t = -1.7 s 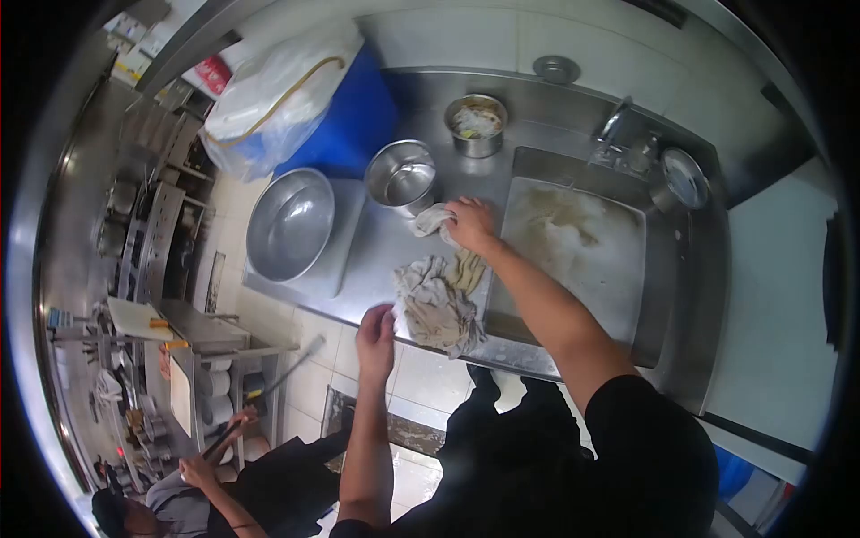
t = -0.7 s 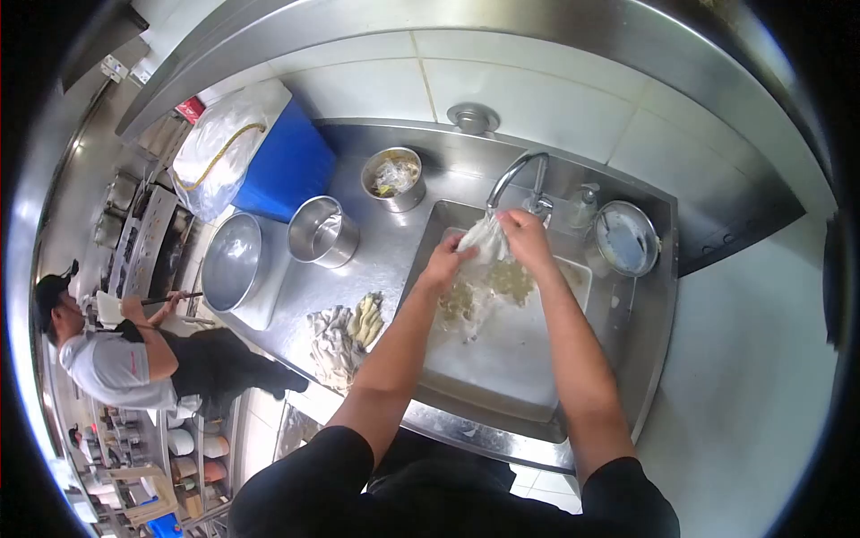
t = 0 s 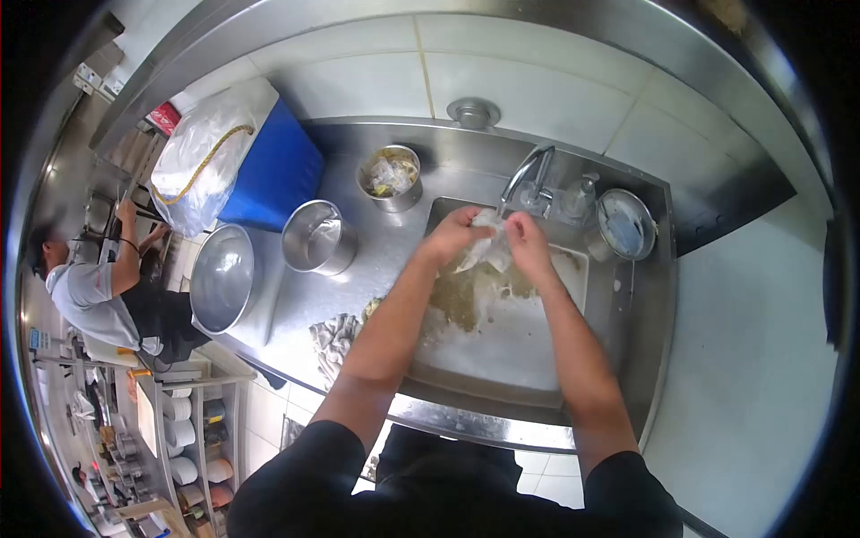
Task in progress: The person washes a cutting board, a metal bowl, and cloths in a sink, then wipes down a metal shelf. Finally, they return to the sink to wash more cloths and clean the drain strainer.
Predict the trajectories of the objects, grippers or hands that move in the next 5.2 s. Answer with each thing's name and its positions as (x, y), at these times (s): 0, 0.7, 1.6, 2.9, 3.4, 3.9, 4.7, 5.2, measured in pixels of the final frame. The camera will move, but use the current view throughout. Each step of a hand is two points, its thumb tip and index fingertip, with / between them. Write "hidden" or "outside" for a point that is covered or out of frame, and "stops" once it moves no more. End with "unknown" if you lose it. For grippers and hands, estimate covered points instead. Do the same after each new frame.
white cloth: (488, 245) (494, 251) (487, 231) (489, 283) (299, 292) (229, 269) (232, 278) (232, 278)
white cloth: hidden hidden hidden hidden (492, 310) (483, 263) (497, 227) (489, 254)
left hand: (493, 234)/(494, 222) (489, 221)/(485, 224) (488, 192)/(477, 187) (486, 286)/(484, 287) (267, 271)/(276, 270) (236, 270)/(227, 270) (491, 223)/(505, 227) (497, 234)/(499, 232)
right hand: (510, 224)/(512, 222) (503, 215)/(507, 219) (506, 223)/(499, 221) (488, 272)/(484, 274) (496, 282)/(507, 282) (485, 237)/(487, 233) (492, 219)/(499, 219) (505, 235)/(503, 230)

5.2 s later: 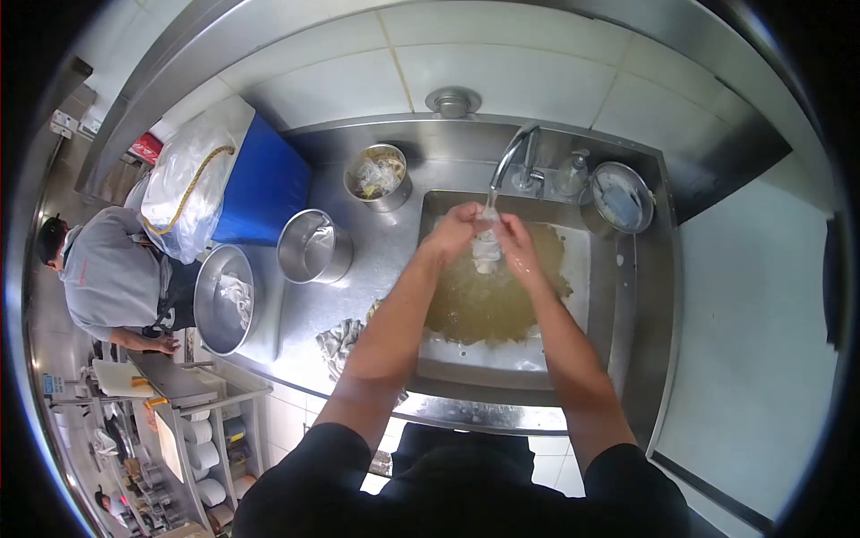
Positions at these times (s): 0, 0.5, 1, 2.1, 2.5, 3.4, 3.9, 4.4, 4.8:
white cloth: (485, 243) (480, 233) (464, 240) (492, 244) (488, 225) (405, 308) (220, 306) (235, 299) (235, 299)
white cloth: (337, 342) (337, 342) (337, 342) (337, 342) (337, 342) (337, 342) (336, 344) (465, 238) (491, 198)
left hand: (491, 222)/(493, 220) (472, 182)/(474, 196) (447, 181)/(463, 186) (491, 213)/(495, 228) (472, 219)/(465, 210) (372, 290)/(388, 292) (203, 295)/(208, 301) (308, 297)/(296, 286) (499, 219)/(492, 214)
right hand: (499, 222)/(497, 218) (483, 195)/(486, 193) (488, 234)/(491, 237) (489, 214)/(488, 221) (505, 212)/(494, 209) (419, 269)/(407, 279) (333, 354)/(340, 345) (484, 209)/(474, 209) (496, 187)/(493, 182)

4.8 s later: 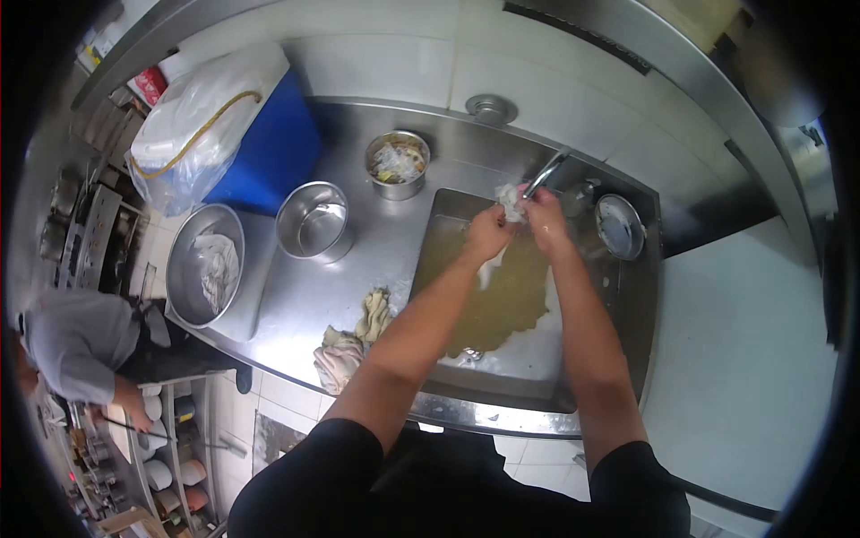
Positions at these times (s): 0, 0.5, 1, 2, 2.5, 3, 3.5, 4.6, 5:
white cloth: (508, 206) (507, 217) (513, 241) (480, 232) (490, 261) (329, 279) (208, 253) (208, 267) (208, 267)
pale yellow cloth: (375, 313) (375, 313) (375, 313) (375, 313) (375, 313) (375, 313) (347, 327) (467, 242) (549, 237)
left hand: (517, 227)/(509, 221) (464, 178)/(466, 183) (516, 203)/(519, 202) (466, 209)/(471, 205) (490, 258)/(490, 267) (283, 268)/(289, 272) (229, 264)/(212, 256) (500, 229)/(494, 203) (496, 222)/(498, 215)
right hand: (520, 197)/(517, 192) (563, 185)/(552, 190) (522, 202)/(518, 203) (509, 215)/(502, 212) (497, 242)/(485, 247) (380, 287)/(378, 290) (374, 307)/(376, 297) (510, 197)/(505, 198) (598, 205)/(591, 203)

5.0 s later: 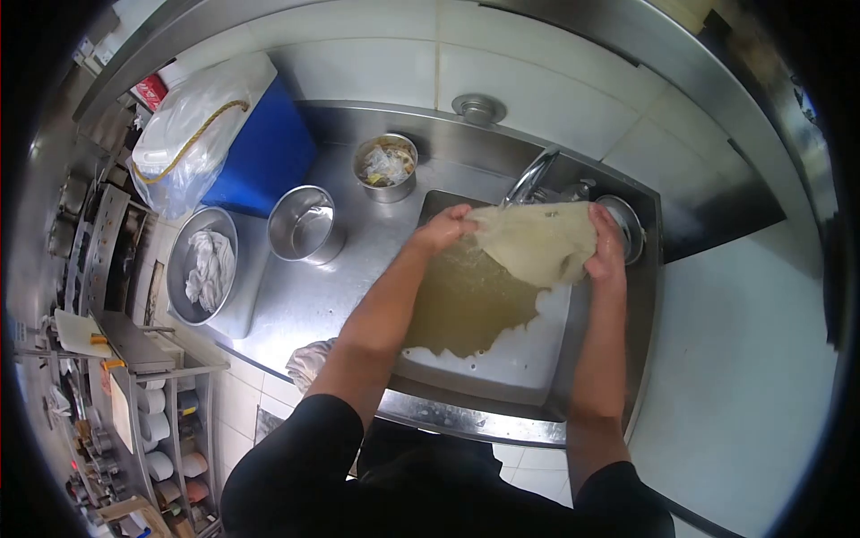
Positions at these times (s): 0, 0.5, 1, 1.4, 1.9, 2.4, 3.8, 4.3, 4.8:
pale yellow cloth: (535, 241) (499, 222) (500, 222) (482, 231) (485, 264) (204, 266) (221, 252) stops
pinkish striped cloth: (310, 364) (310, 364) (310, 364) (310, 364) (310, 364) (310, 364) (494, 235) (498, 230) (499, 216)
left hand: (482, 225)/(486, 217) (495, 201)/(496, 196) (477, 210)/(464, 228) (487, 225)/(489, 241) (484, 260)/(479, 271) (187, 249)/(201, 250) (484, 201)/(498, 204) (488, 205)/(496, 201) (480, 208)/(502, 216)
right hand: (588, 207)/(581, 205) (511, 233)/(507, 226) (488, 207)/(482, 210) (493, 222)/(486, 221) (496, 251)/(484, 253) (449, 305)/(450, 308) (495, 211)/(495, 206) (510, 206)/(494, 206) (495, 206)/(493, 205)

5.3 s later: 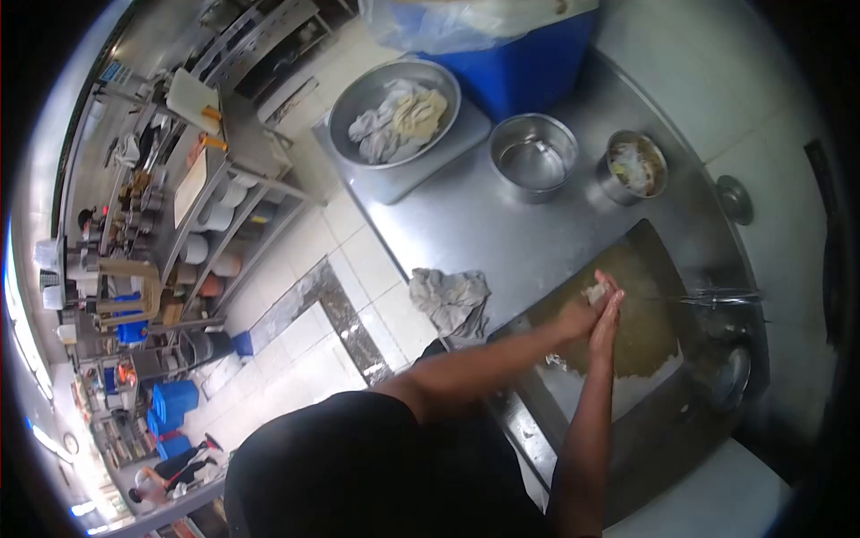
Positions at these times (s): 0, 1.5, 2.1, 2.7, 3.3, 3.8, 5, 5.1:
pinkish striped cloth: (595, 293) (385, 125) stops
light grey cloth: (450, 301) (679, 299) (623, 337) (625, 295) (602, 212) (625, 201) (676, 322) (670, 323)
off-white cloth: hidden hidden (671, 328) (643, 317) (643, 279) (642, 314) hidden hidden
left hand: (607, 294)/(597, 296) (651, 294)/(637, 295) (644, 314)/(635, 315) (631, 300)/(627, 286) (639, 134)/(617, 140) (643, 214)/(640, 204) (698, 342)/(695, 329) (690, 348)/(693, 327)
right hand: (619, 290)/(608, 279) (704, 287)/(703, 277) (650, 311)/(644, 315) (639, 316)/(649, 315) (678, 264)/(677, 262) (659, 295)/(675, 274) (707, 311)/(711, 303) (704, 308)/(709, 299)

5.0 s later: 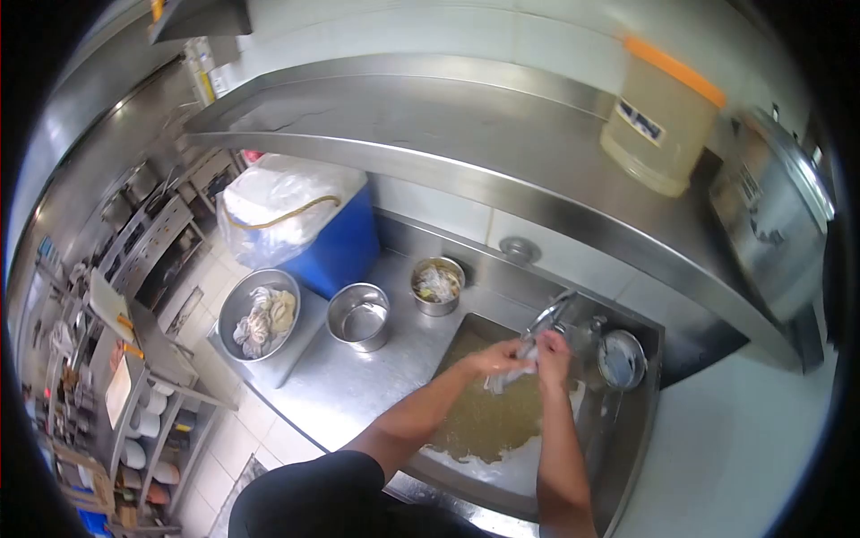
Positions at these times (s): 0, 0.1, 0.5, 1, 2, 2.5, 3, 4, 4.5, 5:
light grey cloth: (515, 364) (512, 369) (489, 371) (492, 357) (497, 360) (500, 364) (500, 374) (506, 337) (522, 351) (501, 348)
left hand: (534, 363)/(534, 357) (531, 372)/(530, 358) (509, 365)/(511, 340) (512, 334)/(504, 336) (513, 328)/(512, 331) (513, 340)/(515, 337) (510, 334)/(510, 334) (471, 326)/(467, 320) (521, 366)/(521, 365) (491, 335)/(517, 341)
right hand: (538, 340)/(539, 331) (537, 339)/(538, 331) (518, 338)/(523, 328) (509, 358)/(510, 357) (513, 352)/(514, 353) (524, 355)/(532, 353) (506, 389)/(513, 386) (534, 343)/(539, 330) (537, 336)/(536, 332) (510, 375)/(512, 359)

